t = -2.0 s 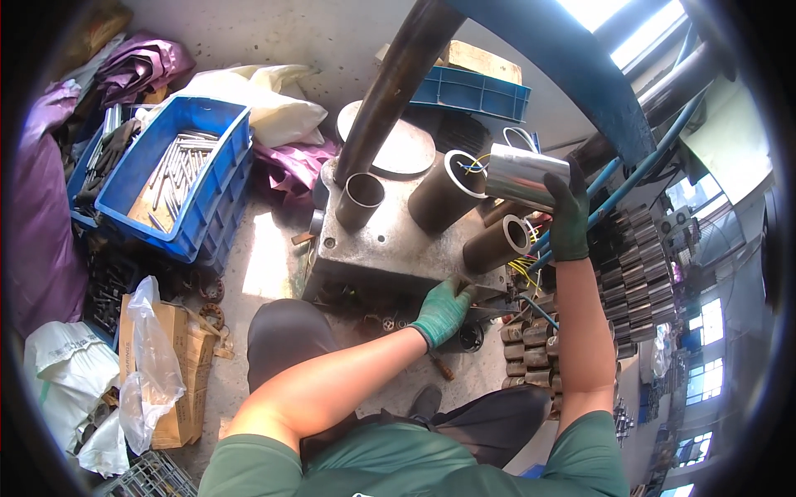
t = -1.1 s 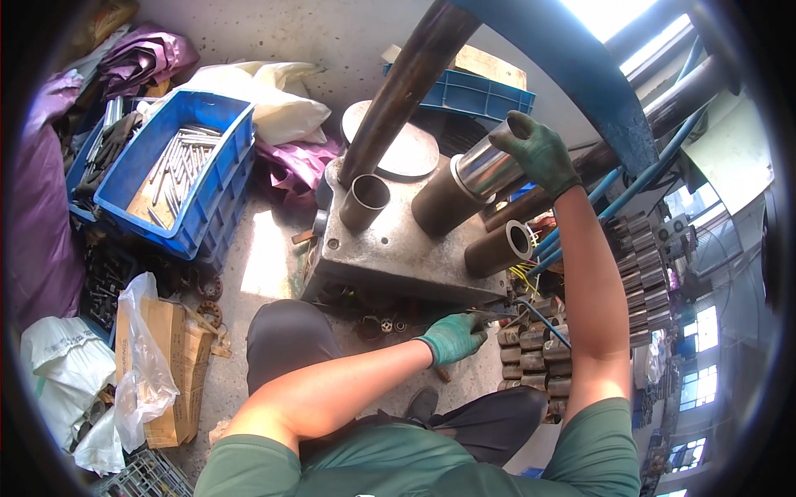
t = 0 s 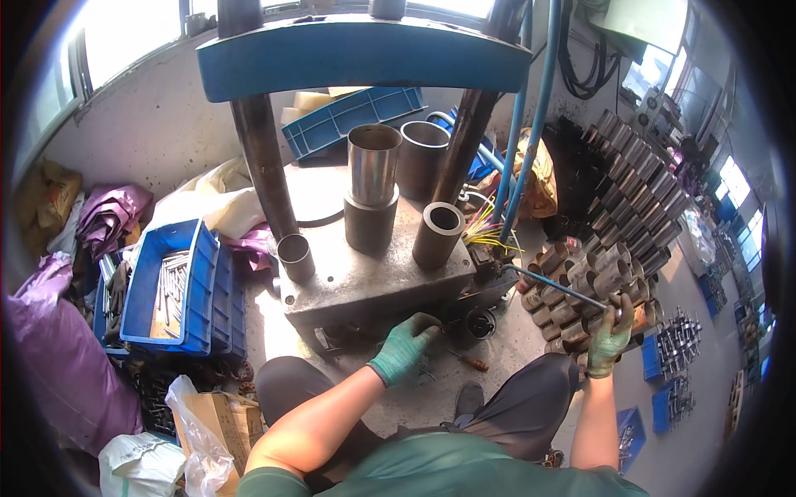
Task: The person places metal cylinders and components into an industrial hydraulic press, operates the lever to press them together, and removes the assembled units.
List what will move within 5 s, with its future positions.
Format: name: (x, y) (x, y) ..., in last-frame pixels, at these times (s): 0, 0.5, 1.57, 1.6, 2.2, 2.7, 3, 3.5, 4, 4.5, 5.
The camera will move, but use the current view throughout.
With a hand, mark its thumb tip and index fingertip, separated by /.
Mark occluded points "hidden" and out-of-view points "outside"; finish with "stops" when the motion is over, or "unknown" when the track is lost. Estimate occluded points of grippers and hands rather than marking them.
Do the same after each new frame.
thick-walled dark steel pressing sleeve: (438, 235) (438, 235) (404, 130) (392, 120) (371, 107) (380, 123) (388, 127) stops
small thin-walled steel tube: (296, 257) (296, 257) (296, 257) (296, 257) (296, 257) (296, 257) (307, 261) (303, 228) (353, 82) (357, 80) (365, 79)
blue press lever with ball knob: (562, 288) (560, 244) (565, 253) (562, 252) (577, 256) (577, 259) (579, 261) (579, 263) (570, 265) (550, 279) (538, 306)
left hand: (436, 331)/(438, 324) (423, 268)/(395, 233) (376, 154)/(346, 109) (371, 135)/(345, 94) (370, 109)/(326, 84) (368, 136)/(326, 111) (309, 219)/(258, 201) (321, 229)/(290, 206) (356, 76)/(344, 64) (383, 95)/(340, 87) (395, 94)/(348, 87)
right hand: (612, 307)/(621, 293) (599, 205)/(606, 201) (599, 208)/(608, 202) (600, 209)/(607, 202) (612, 211)/(610, 207) (615, 210)/(615, 206) (614, 210)/(619, 201) (620, 214)/(607, 213) (604, 222)/(601, 234) (580, 304)/(573, 293) (559, 362)/(568, 363)

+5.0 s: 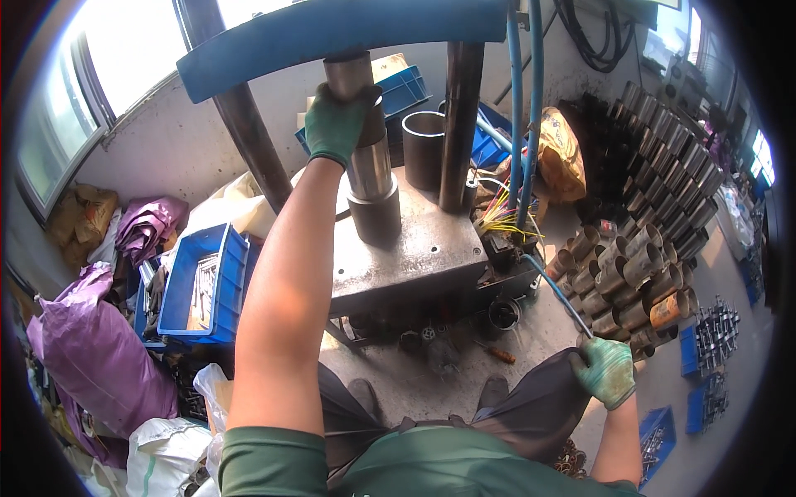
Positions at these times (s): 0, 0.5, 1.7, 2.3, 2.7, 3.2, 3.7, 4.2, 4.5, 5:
small thin-walled steel tube: (350, 80) (354, 83) (358, 102) (360, 115) (362, 119) (366, 118) (420, 159) (315, 242) (313, 241) (345, 237)
blue press lever with ball knob: (560, 296) (564, 297) (563, 295) (566, 296) (568, 286) (573, 218) (576, 219) (574, 240) (578, 268) (583, 279)
left hand: (381, 89)/(342, 89) (384, 91)/(341, 85) (381, 110)/(342, 105) (383, 120)/(344, 114) (381, 125)/(346, 116) (381, 123)/(349, 112) (442, 180)/(404, 119) (336, 246)/(311, 219) (332, 245)/(312, 219) (368, 241)/(349, 226)
right hand: (576, 358)/(587, 360) (581, 356)/(592, 355) (581, 354)/(593, 356) (581, 354)/(593, 356) (590, 333)/(597, 326) (594, 135)/(600, 134) (608, 144)/(608, 133) (621, 189)/(623, 179) (627, 280)/(627, 265) (506, 281)/(498, 254)

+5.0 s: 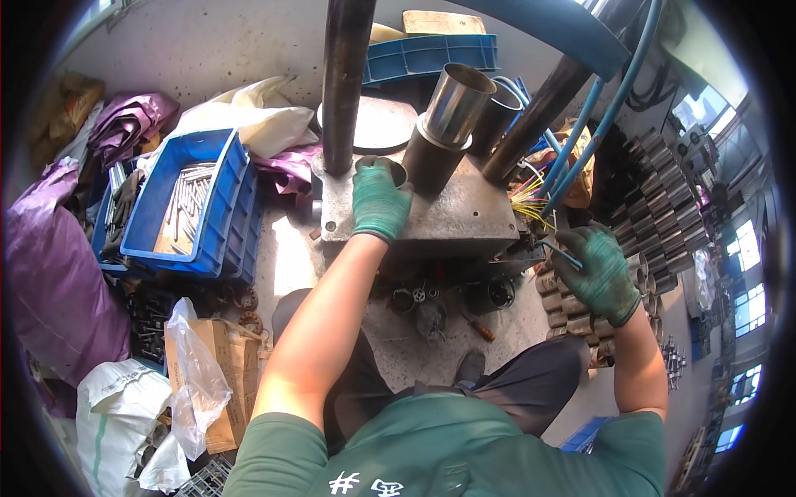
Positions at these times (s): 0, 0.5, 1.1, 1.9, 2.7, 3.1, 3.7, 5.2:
shiny steel motor casing: (458, 104) (458, 104) (459, 105) (479, 116) (503, 242) (492, 251) (482, 250) (664, 276)
small thin-walled steel tube: (391, 175) (510, 246) (358, 166) (359, 172) (343, 185) stops
left hand: (409, 187)/(390, 165) (517, 263)/(513, 249) (386, 172)/(376, 170) (409, 168)/(399, 155) (480, 275)/(465, 222) (461, 238)/(453, 220) (452, 237)/(472, 237) (388, 196)/(389, 186)
right hand: (561, 264)/(562, 238) (536, 190)/(536, 168) (452, 98)/(483, 55) (531, 96)/(505, 90) (542, 243)/(499, 233) (535, 254)/(504, 245) (521, 285)/(502, 255) (663, 281)/(659, 282)

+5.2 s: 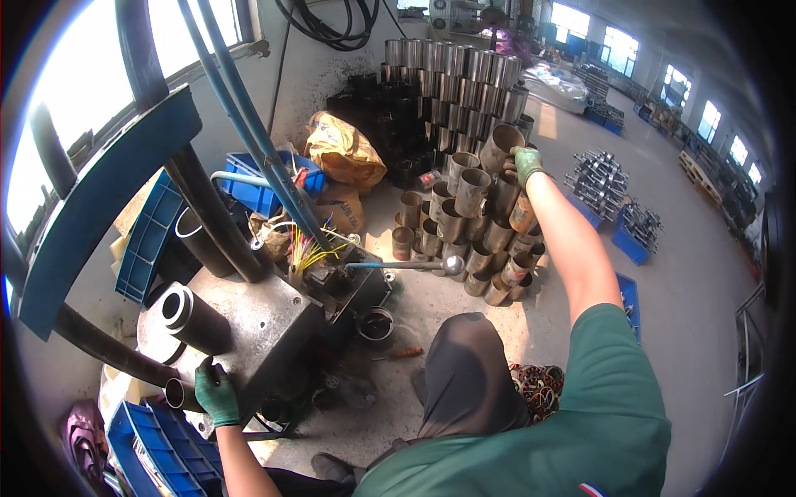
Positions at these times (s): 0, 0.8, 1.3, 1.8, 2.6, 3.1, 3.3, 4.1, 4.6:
thick-walled dark steel pressing sleeve: (175, 308) (175, 308) (175, 308) (174, 306) (283, 289) (287, 288) (294, 295) (339, 283) (327, 280)
wide dark steel support cylinder: (199, 323) (199, 323) (199, 323) (201, 323) (270, 308) (271, 307) (264, 320) (246, 331) (222, 340)
left hand: (216, 365)/(211, 358) (232, 353)/(223, 353) (231, 345)/(224, 348) (203, 344)/(200, 337) (211, 337)/(203, 328) (224, 386)/(211, 367) (251, 357)/(230, 332) (286, 323)/(271, 300) (232, 340)/(214, 323)
right hand: (510, 147)/(509, 151) (502, 149)/(502, 156) (359, 328)/(348, 311) (193, 326)/(172, 305) (278, 283)/(273, 258) (269, 281)/(271, 261) (277, 276)/(274, 273) (352, 254)/(340, 252) (344, 248)/(343, 240)

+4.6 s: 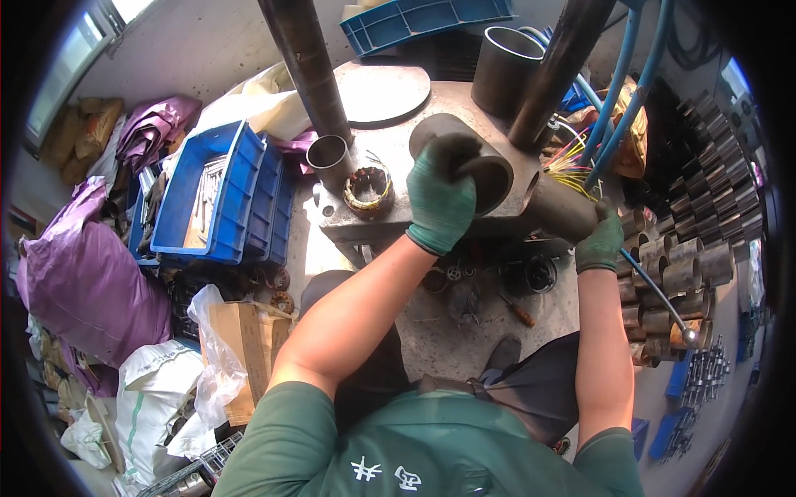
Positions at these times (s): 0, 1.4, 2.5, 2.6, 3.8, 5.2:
thick-walled dark steel pressing sleeve: (562, 209) (517, 163) stops
wide dark steel support cylinder: (460, 164) (442, 130) stops
copper-wound stator with wires: (368, 191) (426, 194) (505, 244) (505, 246) (499, 248) (482, 261)
left hand: (466, 172)/(472, 142) (412, 209)/(417, 203) (483, 275)/(491, 249) (484, 277)/(491, 252) (495, 274)/(485, 208) (477, 282)/(483, 236)
right hand: (598, 203)/(597, 194) (524, 250)/(517, 224) (533, 244)/(513, 224) (531, 244)/(510, 226) (506, 258)/(507, 230) (491, 270)/(496, 248)

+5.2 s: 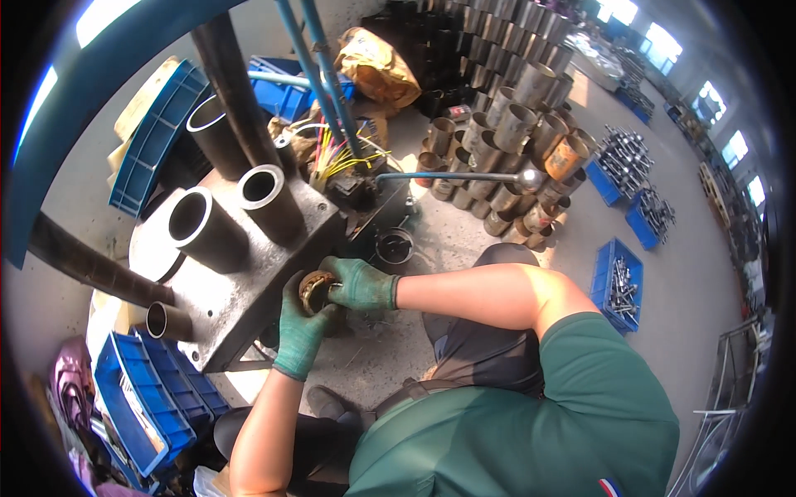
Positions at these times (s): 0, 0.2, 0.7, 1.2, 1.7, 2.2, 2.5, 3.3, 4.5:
copper-wound stator with wires: (318, 292) (394, 256) (591, 305) (565, 412) hidden hidden hidden hidden hidden
left hand: (332, 309)/(307, 272) (341, 317)/(325, 282) (345, 349)/(349, 325) (320, 361)/(324, 339) (319, 353)/(320, 333) (188, 419)/(191, 413) (278, 486)/(286, 482) outside outside
right hand: (333, 291)/(325, 271) (403, 249)/(382, 239) (596, 303)/(597, 294) (567, 413)/(569, 400) (559, 393)/(561, 390) (527, 229)/(527, 230) (413, 200)/(416, 195) (359, 246)/(361, 238) (381, 243)/(389, 240)

